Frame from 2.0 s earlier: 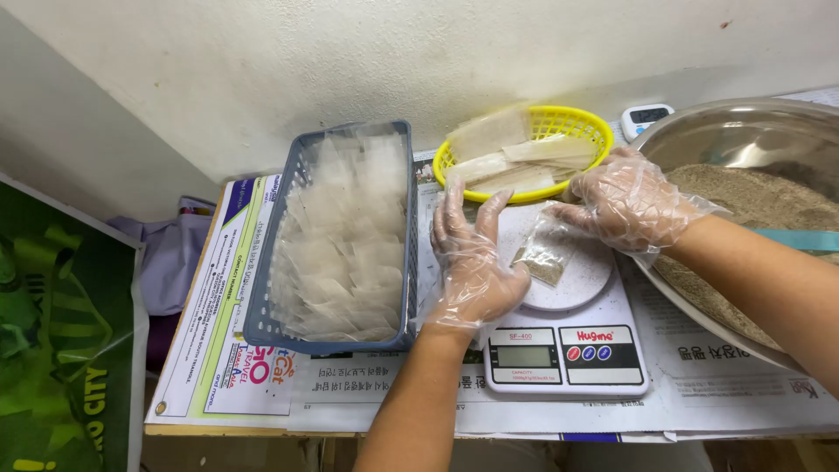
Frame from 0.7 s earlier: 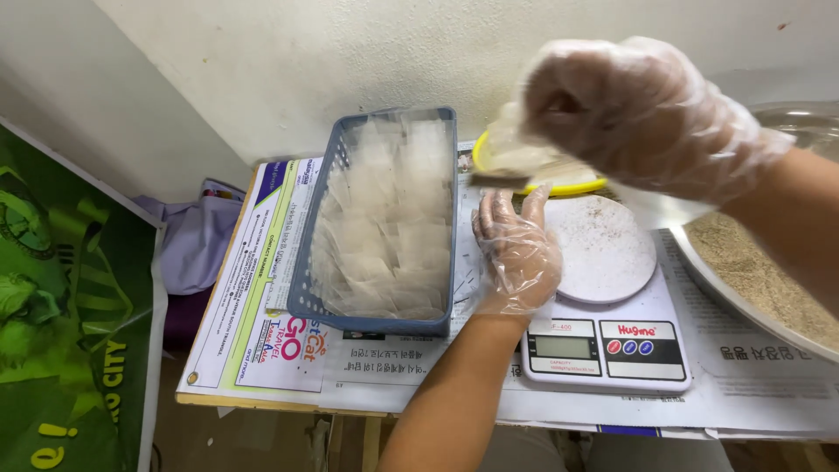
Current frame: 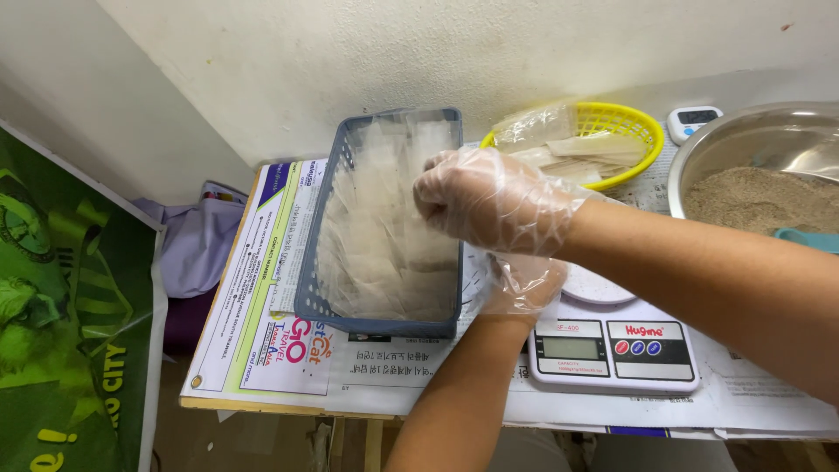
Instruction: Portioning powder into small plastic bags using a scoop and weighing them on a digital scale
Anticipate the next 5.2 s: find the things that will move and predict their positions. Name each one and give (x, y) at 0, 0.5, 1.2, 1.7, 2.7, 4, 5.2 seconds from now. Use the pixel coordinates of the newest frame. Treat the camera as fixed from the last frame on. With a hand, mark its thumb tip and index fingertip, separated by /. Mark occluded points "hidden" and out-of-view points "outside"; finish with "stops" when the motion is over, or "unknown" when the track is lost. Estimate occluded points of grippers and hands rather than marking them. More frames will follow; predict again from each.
small clear plastic bag: hidden hidden (575, 133) (644, 101) (760, 196) (781, 198) (759, 215)
teal plastic measuring scoop: (813, 241) (813, 241) (813, 241) (813, 241) (813, 241) (813, 241) outside
left hand: (538, 231)/(516, 201) (550, 232)/(542, 203) (551, 243)/(551, 226) (582, 243)/(561, 205) (742, 220)/(739, 180) (763, 191)/(755, 201) (738, 194)/(730, 208)
right hand: (437, 212)/(433, 217) (445, 198)/(428, 198) (580, 148)/(586, 142) (649, 113)/(668, 103) (791, 197)/(821, 225) outside/(812, 224) outside/(825, 238)

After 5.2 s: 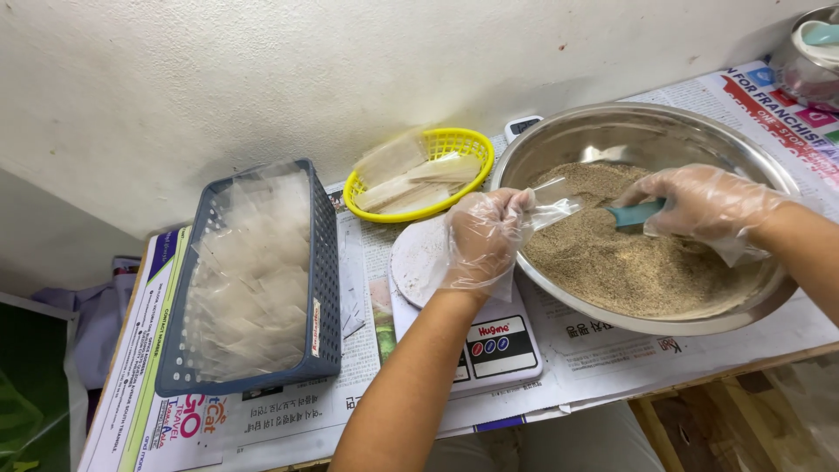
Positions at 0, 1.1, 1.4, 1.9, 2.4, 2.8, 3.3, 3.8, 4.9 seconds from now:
small clear plastic bag: (551, 207) (566, 198) (565, 212) (566, 215) (515, 196) (444, 257) (455, 260) (450, 261) (448, 189)
teal plastic measuring scoop: (642, 212) (596, 176) (587, 183) (643, 197) (636, 221) stops
left hand: (528, 193)/(534, 204) (560, 193)/(566, 179) (556, 206)/(560, 193) (568, 201)/(556, 206) (504, 183)/(491, 181) (362, 231)/(360, 198) (406, 249)/(399, 205) (437, 302)/(424, 209) (435, 271)/(418, 209)
right hand: (653, 229)/(622, 213) (621, 167)/(580, 160) (621, 173)/(571, 168) (657, 214)/(628, 193) (517, 189)/(519, 183) (453, 240)/(435, 217) (456, 227)/(480, 215) (439, 226)/(468, 222) (456, 170)/(450, 177)

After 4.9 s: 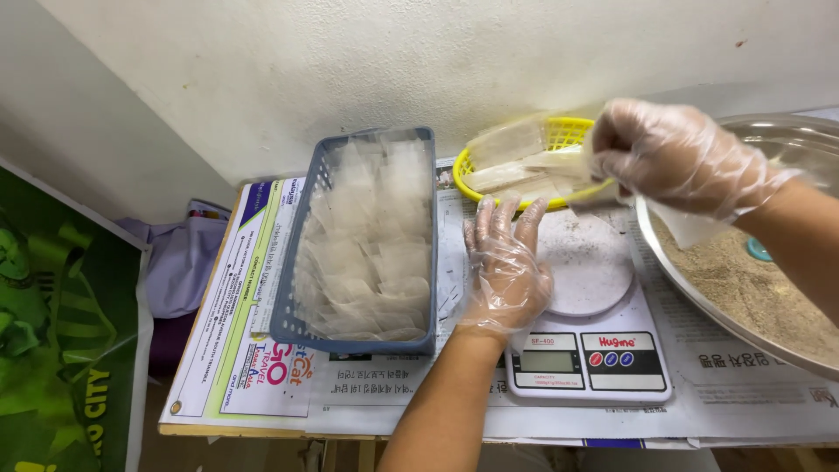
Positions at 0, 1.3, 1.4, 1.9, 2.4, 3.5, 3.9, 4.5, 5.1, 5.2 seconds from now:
small clear plastic bag: (590, 181) (408, 254) hidden hidden hidden hidden hidden hidden hidden hidden
small clear plastic bag: hidden hidden hidden hidden hidden (539, 140) (708, 123) (781, 190) stops
left hand: (541, 266)/(539, 198) (552, 252)/(528, 208) (551, 251)/(527, 206) (541, 257)/(527, 198) (551, 241)/(548, 196) (557, 143)/(540, 137) (718, 148)/(678, 127) (752, 216)/(733, 175) (774, 208)/(760, 193) (772, 202)/(767, 198)
right hand: (604, 162)/(596, 169) (426, 229)/(443, 203) (412, 239)/(401, 206) (399, 273)/(379, 217) (740, 311)/(695, 270) (728, 367)/(703, 304) (792, 252)/(781, 187) (837, 183)/(835, 189) (811, 179)/(786, 175) (798, 182)/(780, 186)

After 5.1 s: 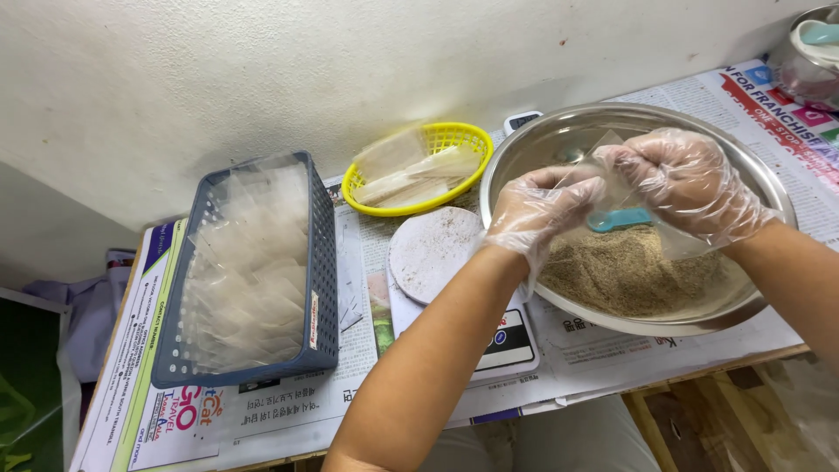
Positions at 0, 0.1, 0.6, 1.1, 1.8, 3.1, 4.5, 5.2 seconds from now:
small clear plastic bag: (603, 170) (601, 172) (592, 187) (582, 174) (554, 186) (584, 189) (602, 191) (591, 197)
teal plastic measuring scoop: (627, 219) (627, 219) (627, 219) (627, 219) (623, 205) (666, 140) (630, 160) (644, 124)
left hand: (596, 185)/(591, 172) (594, 180)/(593, 177) (581, 185)/(581, 192) (570, 169)/(565, 191) (535, 181)/(528, 211) (564, 181)/(560, 207) (592, 201)/(601, 185) (586, 191)/(608, 175)
right hand: (616, 157)/(605, 155) (608, 160)/(602, 165) (612, 167)/(599, 165) (598, 157)/(604, 172) (644, 204)/(655, 207) (690, 157)/(664, 131) (659, 159)/(629, 138) (664, 139)/(648, 97)

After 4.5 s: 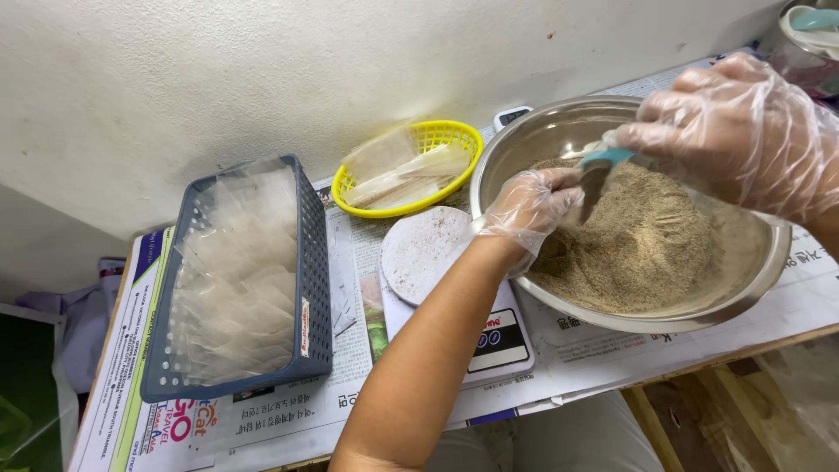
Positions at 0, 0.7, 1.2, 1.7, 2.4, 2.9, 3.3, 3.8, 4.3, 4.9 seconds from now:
small clear plastic bag: (590, 186) (578, 193) (552, 178) (491, 174) (420, 255) (434, 257) (438, 254) (442, 247) (452, 248) (459, 250)
teal plastic measuring scoop: (616, 155) (625, 119) (594, 218) stops
left hand: (580, 197)/(589, 180) (574, 187)/(595, 170) (524, 167)/(550, 152) (501, 205)/(487, 175) (358, 237)/(360, 211) (440, 306)/(381, 205) (424, 297)/(382, 207) (450, 275)/(421, 227) (449, 283)/(426, 229) (450, 281)/(433, 237)
right hand: (646, 153)/(614, 132) (649, 132)/(632, 90) (597, 187)/(587, 184) (491, 166)/(482, 164) (426, 229)/(421, 220) (433, 214)/(451, 198) (441, 208)/(454, 207) (450, 222)/(448, 200) (445, 221)/(453, 204) (450, 221)/(446, 204)

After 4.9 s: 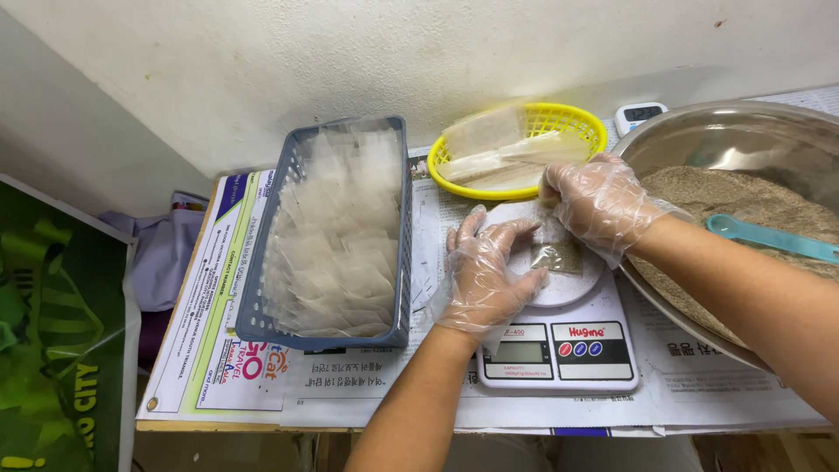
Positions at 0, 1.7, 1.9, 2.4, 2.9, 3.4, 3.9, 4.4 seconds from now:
small clear plastic bag: (556, 244) (374, 233) hidden hidden hidden hidden hidden hidden
small clear plastic bag: hidden hidden hidden hidden hidden hidden (557, 142) (725, 212)
left hand: (544, 275)/(533, 226) (491, 220)/(465, 231) (494, 221)/(454, 220) (494, 229)/(481, 198) (516, 161)/(531, 148) (504, 146)/(509, 155) (545, 112)/(549, 119) (735, 205)/(746, 157)
right hand: (547, 212)/(545, 193) (378, 199)/(388, 206) (379, 211)/(372, 202) (616, 192)/(645, 200) (720, 235)/(718, 167) (703, 238)/(703, 189) (697, 250)/(702, 195) (718, 238)/(713, 240)

